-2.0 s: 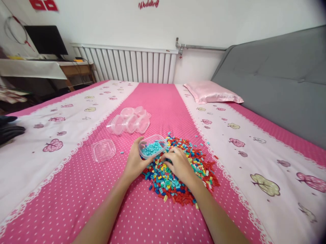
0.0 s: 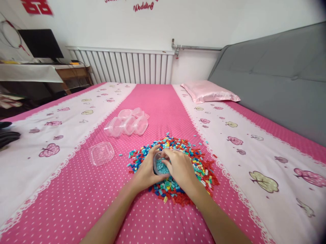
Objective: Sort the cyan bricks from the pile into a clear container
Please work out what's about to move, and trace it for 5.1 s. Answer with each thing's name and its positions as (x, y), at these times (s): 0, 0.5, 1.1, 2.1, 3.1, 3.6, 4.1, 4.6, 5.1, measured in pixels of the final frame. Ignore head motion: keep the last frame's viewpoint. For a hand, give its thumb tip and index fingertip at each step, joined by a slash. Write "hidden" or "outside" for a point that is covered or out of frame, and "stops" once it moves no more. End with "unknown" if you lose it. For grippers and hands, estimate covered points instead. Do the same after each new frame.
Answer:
clear plastic container of cyan bricks: (162, 165) (162, 165) (162, 165) (163, 166) (163, 165) (163, 165) (162, 158) (162, 156) (159, 154)
left hand: (169, 175)/(161, 146) (169, 176)/(161, 147) (168, 177)/(161, 147) (169, 178)/(161, 148) (168, 177)/(161, 148) (168, 178)/(161, 148) (163, 169)/(154, 144) (162, 167)/(154, 144) (159, 163)/(151, 142)
right hand: (164, 160)/(162, 157) (164, 160)/(161, 158) (163, 160)/(160, 160) (168, 157)/(159, 158) (168, 160)/(160, 163) (170, 159)/(162, 163) (199, 140)/(194, 140) (188, 145)/(182, 145) (187, 144)/(182, 145)

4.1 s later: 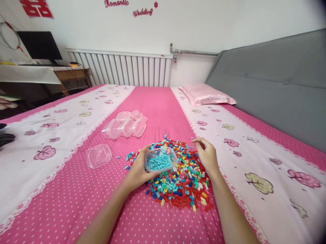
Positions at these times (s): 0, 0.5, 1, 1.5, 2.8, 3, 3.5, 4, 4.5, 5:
clear plastic container of cyan bricks: (160, 161) (160, 159) (157, 156) (153, 153) (153, 154) (156, 156) (161, 163) stops
left hand: (160, 171)/(152, 147) (160, 170)/(151, 146) (157, 165)/(149, 145) (155, 161)/(145, 144) (155, 162)/(145, 144) (158, 166)/(148, 145) (163, 174)/(157, 150) stops
right hand: (196, 143)/(192, 142) (186, 148)/(180, 147) (185, 147)/(180, 147) (170, 165)/(168, 167) (170, 157)/(167, 156) (171, 153)/(170, 151) (172, 159)/(171, 161) (173, 156)/(171, 159) (171, 157)/(170, 161) (173, 151)/(172, 156)

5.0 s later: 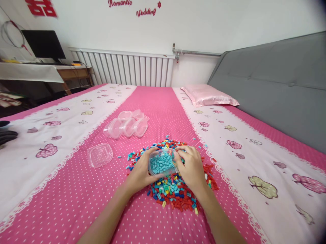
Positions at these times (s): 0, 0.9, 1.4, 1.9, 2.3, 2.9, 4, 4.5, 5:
clear plastic container of cyan bricks: (162, 163) (145, 148) (146, 148) (156, 154) (159, 157) (161, 159) (162, 161) (161, 164) (162, 168)
left hand: (164, 174)/(157, 149) (148, 154)/(136, 141) (148, 154)/(136, 141) (156, 162)/(147, 144) (159, 167)/(151, 146) (161, 172)/(153, 146) (161, 176)/(152, 148) (162, 182)/(153, 149) (163, 186)/(158, 152)
right hand: (176, 152)/(173, 157) (160, 168)/(152, 165) (173, 179)/(168, 179) (178, 192)/(173, 187) (178, 195)/(172, 188) (180, 190)/(173, 189) (178, 175)/(177, 175) (181, 162)/(182, 161) (169, 163)/(163, 167)

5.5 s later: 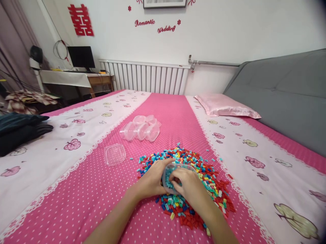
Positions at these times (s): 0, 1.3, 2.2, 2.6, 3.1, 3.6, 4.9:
clear plastic container of cyan bricks: (177, 178) (176, 178) (176, 178) (176, 178) (175, 178) (167, 163) (166, 160)
left hand: (176, 195)/(174, 161) (177, 195)/(174, 160) (179, 197)/(175, 160) (178, 196)/(175, 161) (176, 194)/(174, 160) (164, 174)/(160, 149) (161, 170)/(158, 149)
right hand: (174, 181)/(170, 184) (178, 179)/(170, 184) (179, 173)/(171, 172) (178, 171)/(172, 173) (178, 171)/(171, 174) (208, 157)/(203, 155) (185, 175)/(183, 175)

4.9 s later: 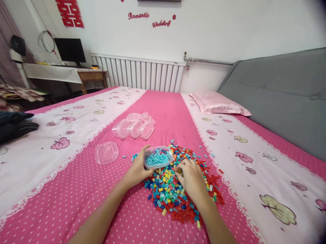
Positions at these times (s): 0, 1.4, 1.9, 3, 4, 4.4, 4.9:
clear plastic container of cyan bricks: (158, 158) (165, 167) (167, 174) (167, 175) (158, 155) stops
left hand: (154, 168)/(151, 147) (160, 178)/(158, 151) (168, 189)/(167, 158) (169, 191)/(168, 159) (157, 164)/(149, 144) stops
right hand: (177, 172)/(175, 171) (183, 158)/(179, 158) (167, 171)/(165, 173) (168, 171)/(166, 172) (178, 164)/(174, 165) (173, 174)/(169, 174) (173, 172)/(170, 174)

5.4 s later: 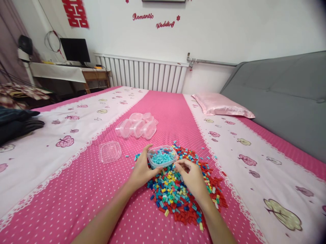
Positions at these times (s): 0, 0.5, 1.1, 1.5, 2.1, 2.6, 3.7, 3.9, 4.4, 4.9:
clear plastic container of cyan bricks: (162, 157) (170, 172) (172, 176) (173, 176) (172, 176) (174, 175) (171, 170) (171, 170) (173, 172) (172, 173)
left hand: (161, 167)/(153, 146) (170, 186)/(167, 155) (174, 193)/(173, 160) (174, 193)/(173, 160) (174, 193)/(171, 159) (171, 191)/(168, 157) (166, 181)/(165, 153) (166, 181)/(165, 154) (169, 185)/(169, 156) (172, 188)/(170, 157)
right hand: (176, 162)/(174, 165) (176, 164)/(172, 165) (170, 169)/(167, 171) (169, 170)/(166, 172) (169, 171)/(164, 172) (191, 159)/(185, 159) (200, 160)/(198, 160) (199, 160)/(197, 161) (193, 160)/(191, 161) (183, 172)/(181, 172)

